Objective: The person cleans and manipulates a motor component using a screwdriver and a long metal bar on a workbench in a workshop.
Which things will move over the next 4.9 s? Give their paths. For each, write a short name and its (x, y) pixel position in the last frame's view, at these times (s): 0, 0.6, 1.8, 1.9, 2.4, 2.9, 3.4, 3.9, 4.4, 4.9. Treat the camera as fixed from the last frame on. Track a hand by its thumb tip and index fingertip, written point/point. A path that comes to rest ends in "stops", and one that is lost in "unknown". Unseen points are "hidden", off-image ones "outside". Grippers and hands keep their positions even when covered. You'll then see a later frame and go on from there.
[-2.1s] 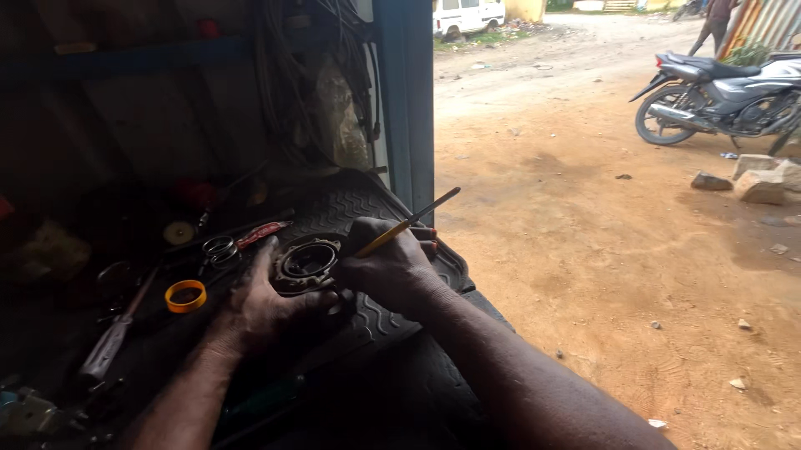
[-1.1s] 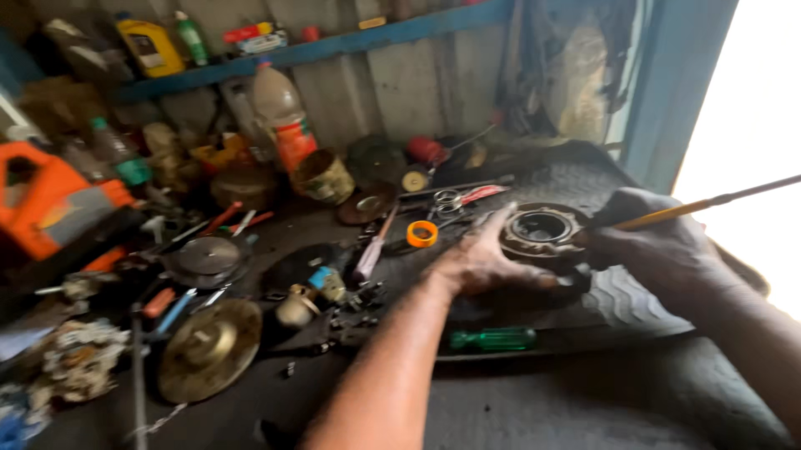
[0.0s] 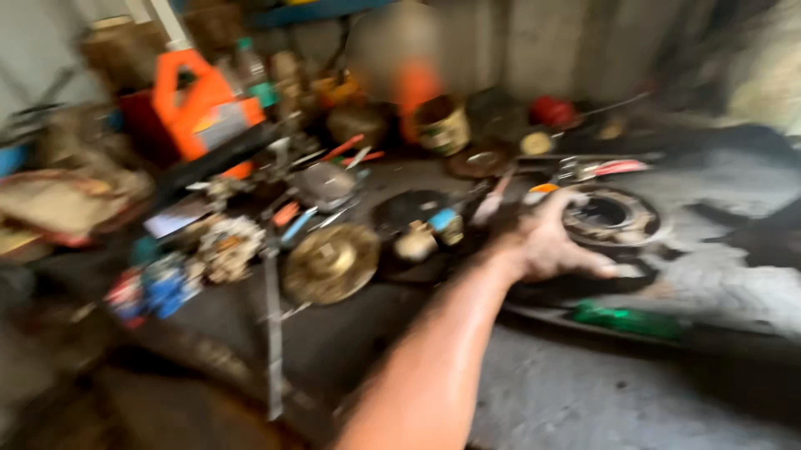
yellow-handled screwdriver: outside (771, 216) (797, 205) (773, 213) (743, 197) (760, 203) (747, 202) (748, 209) (740, 213) (734, 212)
left hand: (613, 277)/(584, 195) (585, 276)/(568, 196) (601, 272)/(584, 188) (596, 275)/(579, 188) (604, 268)/(592, 193) (596, 272)/(577, 186) (605, 270)/(591, 190) (605, 269)/(594, 195) (610, 267)/(588, 188) (611, 262)/(595, 192)
right hand: (616, 233)/(629, 232) (652, 218)/(657, 218) (663, 220)/(681, 221) (656, 223)/(676, 222) (645, 218)/(660, 214) (644, 222)/(661, 220) (647, 218)/(666, 218) (643, 218)/(666, 219) (640, 226)/(657, 226) (631, 228)/(649, 228)

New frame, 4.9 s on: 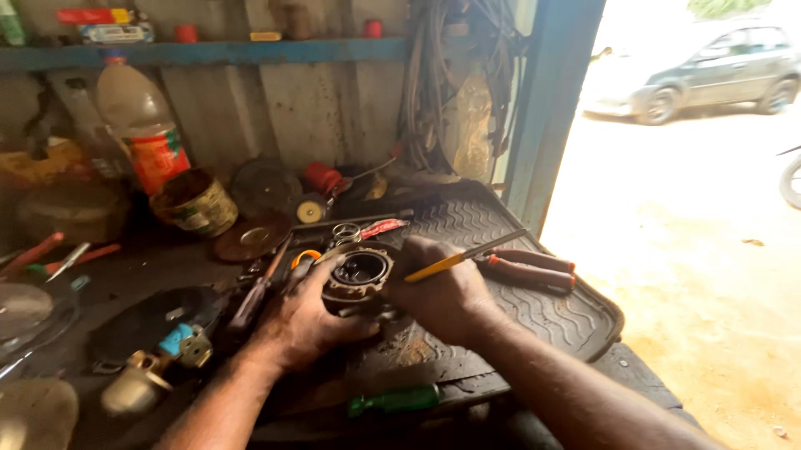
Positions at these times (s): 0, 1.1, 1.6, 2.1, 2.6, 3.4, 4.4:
yellow-handled screwdriver: (451, 261) (487, 235) (426, 279) stops
long flat metal blade: (419, 375) (419, 375) (390, 381) (384, 346) (488, 176) (531, 200) (493, 218)
left hand: (376, 327)/(359, 256) (374, 333)/(349, 253) (375, 332)/(346, 250) (371, 333)/(339, 253) (341, 266)/(322, 246) (389, 323)/(329, 240) (386, 318)/(350, 242)
right hand: (387, 288)/(403, 284) (428, 265)/(445, 264) (436, 365)/(433, 333) (452, 337)/(456, 328) (451, 237)/(464, 243) (405, 282)/(405, 277) (392, 281)/(394, 279)

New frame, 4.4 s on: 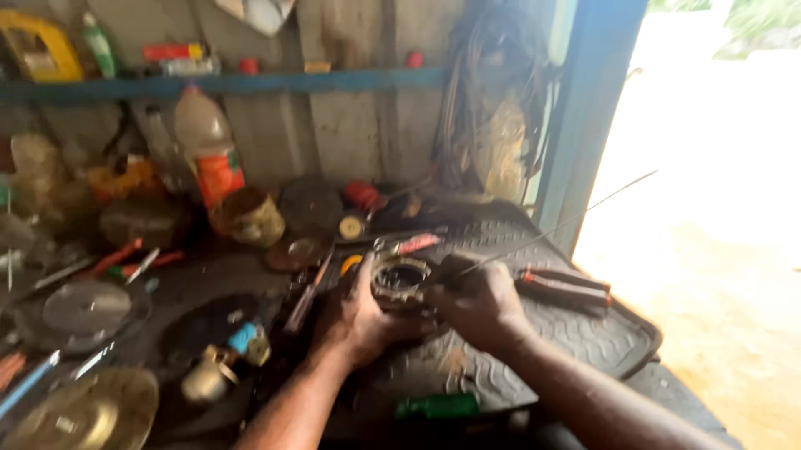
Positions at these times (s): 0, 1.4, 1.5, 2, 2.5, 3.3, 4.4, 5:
long flat metal blade: (544, 235) (516, 189) (511, 181) (551, 196) (533, 195) (545, 223) (526, 218) (527, 214)
left hand: (435, 326)/(397, 253) (437, 323)/(399, 255) (438, 320)/(404, 255) (445, 321)/(391, 247) (445, 327)/(373, 247) (435, 313)/(380, 248) (436, 309)/(383, 250) (435, 303)/(384, 250)
right hand: (437, 291)/(439, 290) (444, 267)/(452, 273) (442, 261)/(450, 262) (446, 270)/(450, 263) (447, 265)/(453, 265) (437, 271)/(442, 270) (429, 270)/(434, 263) (431, 263)/(442, 258)

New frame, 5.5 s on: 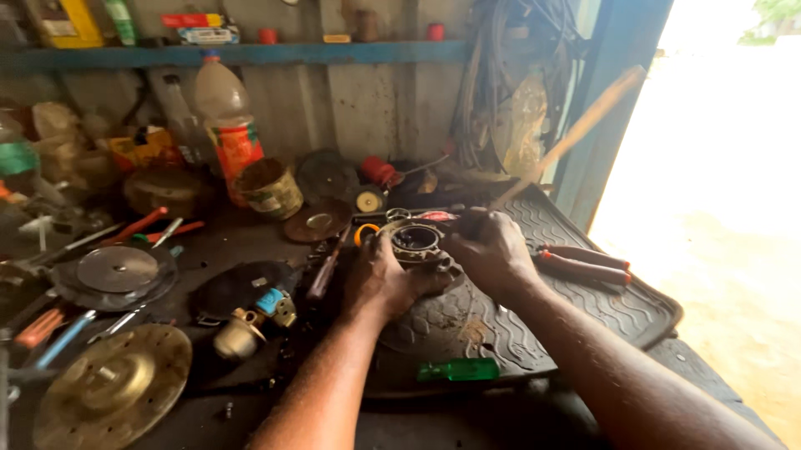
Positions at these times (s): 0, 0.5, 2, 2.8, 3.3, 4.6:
long flat metal blade: (541, 167) (529, 197) (570, 181) (571, 182) (566, 167) (604, 183)
round metal motor housing: (417, 243) (417, 248) (430, 247) (442, 254) stops
left hand: (450, 278)/(391, 224) (449, 283)/(425, 237) (456, 285)/(407, 222) (467, 294)/(436, 228) (468, 295)/(432, 228) (466, 288)/(436, 224)
right hand: (448, 241)/(454, 238) (453, 243)/(449, 239) (473, 234)/(461, 230) (479, 243)/(472, 236) (470, 238)/(460, 234) (489, 222)/(489, 219)

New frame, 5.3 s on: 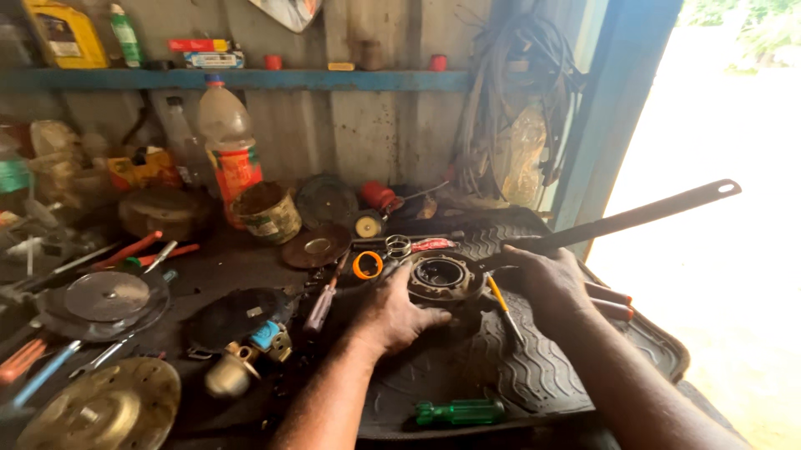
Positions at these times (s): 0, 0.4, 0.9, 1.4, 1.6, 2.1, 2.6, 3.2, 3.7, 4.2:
long flat metal blade: (608, 225) (579, 203) (582, 201) (585, 203) (590, 206) (578, 207) (560, 209) (557, 222) (591, 229) (569, 192)
left hand: (448, 319)/(423, 259) (476, 322)/(414, 256) (468, 315)/(407, 258) (466, 316)/(404, 259) (466, 315)/(409, 259) (467, 315)/(404, 256) (466, 319)/(403, 260) (451, 313)/(419, 260) (464, 324)/(410, 260) (470, 327)/(393, 259)
right hand: (508, 251)/(503, 244) (486, 264)/(484, 262) (489, 260)/(483, 264) (497, 258)/(494, 261) (493, 260)/(488, 268) (490, 265)/(484, 273) (481, 275)/(473, 276) (484, 269)/(474, 274) (496, 254)/(485, 260) (481, 271)/(476, 266)

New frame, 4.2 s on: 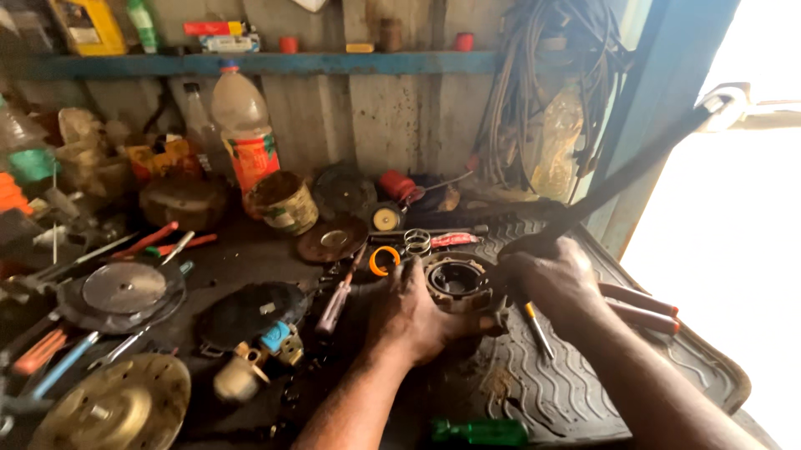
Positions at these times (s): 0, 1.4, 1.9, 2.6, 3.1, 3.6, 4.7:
long flat metal blade: (609, 186) (616, 201) (613, 192) (599, 190) (587, 188) (575, 186) (620, 204)
left hand: (493, 332)/(412, 255) (493, 323)/(417, 253) (490, 321)/(440, 258) (484, 323)/(438, 262) (484, 323)/(428, 260) (492, 325)/(415, 245) (481, 326)/(408, 247)
right hand: (506, 271)/(500, 265) (510, 256)/(510, 255) (516, 259)/(506, 262) (504, 268)/(494, 272) (500, 270)/(488, 277) (490, 275)/(481, 280) (465, 291)/(482, 289)

